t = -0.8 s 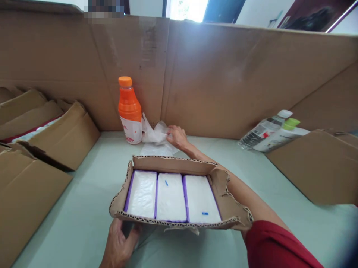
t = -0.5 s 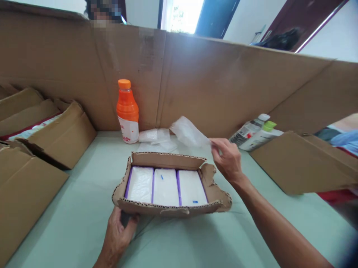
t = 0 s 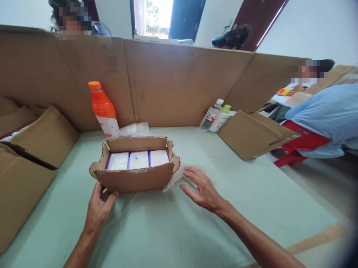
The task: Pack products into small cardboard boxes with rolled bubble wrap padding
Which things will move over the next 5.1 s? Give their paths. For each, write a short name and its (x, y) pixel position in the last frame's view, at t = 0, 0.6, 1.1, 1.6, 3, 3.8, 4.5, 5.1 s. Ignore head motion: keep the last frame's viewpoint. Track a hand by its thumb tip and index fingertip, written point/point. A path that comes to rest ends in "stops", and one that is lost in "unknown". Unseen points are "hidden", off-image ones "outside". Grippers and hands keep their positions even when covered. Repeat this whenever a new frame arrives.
cardboard box with purple tissue packs: (135, 168) (137, 159) (137, 159) (137, 159) (140, 156) (146, 163) stops
wide bubble wrap sheet: (175, 178) (181, 164) (184, 172) (188, 212) (151, 222) (147, 225) (149, 226) (150, 238)
left hand: (119, 189)/(112, 179) (119, 186)/(110, 176) (167, 195)/(157, 179) (153, 220)/(151, 217) (122, 176)/(116, 166) (130, 232)/(139, 226) (112, 242)/(114, 242) (116, 259)/(109, 238)
right hand: (183, 186)/(179, 175) (189, 163)/(187, 157) (199, 182)/(202, 185) (202, 232)/(197, 211) (164, 173)/(165, 166) (162, 231)/(154, 218) (179, 214)/(179, 214) (181, 215)/(185, 218)

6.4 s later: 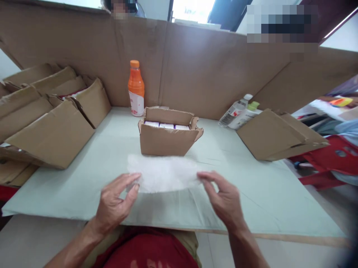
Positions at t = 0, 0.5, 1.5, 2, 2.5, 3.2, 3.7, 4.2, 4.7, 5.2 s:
cardboard box with purple tissue packs: (168, 134) (168, 134) (168, 134) (168, 135) (142, 140) (109, 105) stops
wide bubble wrap sheet: (165, 173) (170, 123) (167, 129) (105, 96) stops
cardboard box with white product carton: (277, 136) (277, 136) (277, 136) (277, 136) (277, 136) (277, 136) (277, 136) (277, 136) (277, 136) (244, 145)
left hand: (135, 184)/(140, 176) (147, 118)/(147, 123) (159, 119)/(161, 119) (145, 141)/(139, 129) (124, 162)/(114, 150) (115, 127)/(104, 118) (110, 129)/(103, 122) (125, 141)/(123, 135) (170, 184)/(174, 170) (195, 213)/(201, 197)
right hand: (204, 178)/(198, 175) (200, 127)/(195, 130) (185, 127)/(183, 131) (186, 144)/(188, 139) (164, 142)/(163, 134) (122, 128)/(124, 115) (120, 129)/(122, 121) (131, 176)/(130, 167) (255, 130)/(261, 124) unknown

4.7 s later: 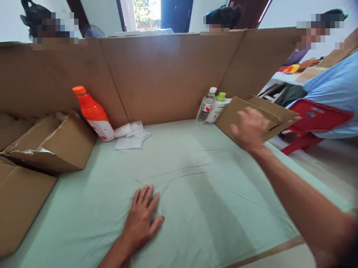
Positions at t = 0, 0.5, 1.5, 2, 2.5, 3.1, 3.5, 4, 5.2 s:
cardboard box with white product carton: (257, 121) (224, 144) (155, 190) (126, 166) (121, 167) (116, 169) (114, 166) (117, 156) (117, 156)
narrow rolled bubble wrap strip: (128, 130) (128, 130) (128, 130) (128, 130) (124, 125) (172, 159) (172, 159) (170, 159) (144, 239)
left hand: (158, 215)/(159, 194) (193, 250)/(194, 222) (127, 223)/(123, 206) (111, 193)/(107, 185) unknown

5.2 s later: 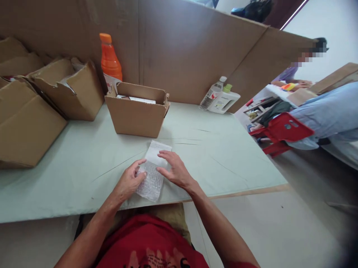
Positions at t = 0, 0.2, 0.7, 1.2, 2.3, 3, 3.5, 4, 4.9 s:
narrow rolled bubble wrap strip: (153, 170) (149, 177) (170, 187) (178, 167) (178, 165) (172, 166) (173, 172) (166, 175) (168, 171)
left hand: (148, 173)/(147, 162) (143, 180)/(146, 174) (160, 199)/(162, 194) (162, 169)/(166, 175) (161, 184)/(164, 167) (164, 177)/(165, 168) (161, 176)/(163, 169) (164, 178)/(158, 167) (148, 151)/(147, 141)
right hand: (159, 167)/(158, 159) (161, 159)/(157, 158) (193, 131)/(191, 131) (193, 163)/(188, 159) (180, 190)/(176, 185) (179, 188)/(174, 181) (182, 187)/(180, 177) (175, 182)/(172, 174) (176, 168)/(174, 169)

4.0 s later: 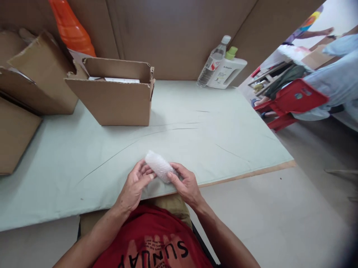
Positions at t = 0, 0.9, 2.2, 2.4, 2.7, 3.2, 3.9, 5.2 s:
cardboard box with white product carton: (116, 94) (116, 94) (119, 135) (118, 135) (121, 135) (123, 141) (52, 137) (6, 125)
narrow rolled bubble wrap strip: (159, 166) (162, 162) (152, 116) (150, 117) (147, 119) (149, 120) (149, 120) hidden
left hand: (155, 171)/(150, 158) (132, 144)/(130, 132) (99, 163)/(115, 155) (101, 162)/(116, 156) (103, 163)/(117, 153) (90, 173)/(71, 153) (66, 177)/(31, 169) (27, 170)/outside
right hand: (169, 173)/(166, 165) (168, 159)/(167, 159) (151, 103)/(151, 105) unknown

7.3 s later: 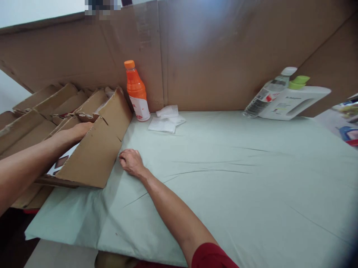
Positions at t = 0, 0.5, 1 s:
narrow rolled bubble wrap strip: hidden (78, 118) (85, 140)
right hand: (122, 160)/(118, 162) (122, 159)/(118, 159) (95, 149)/(100, 137)

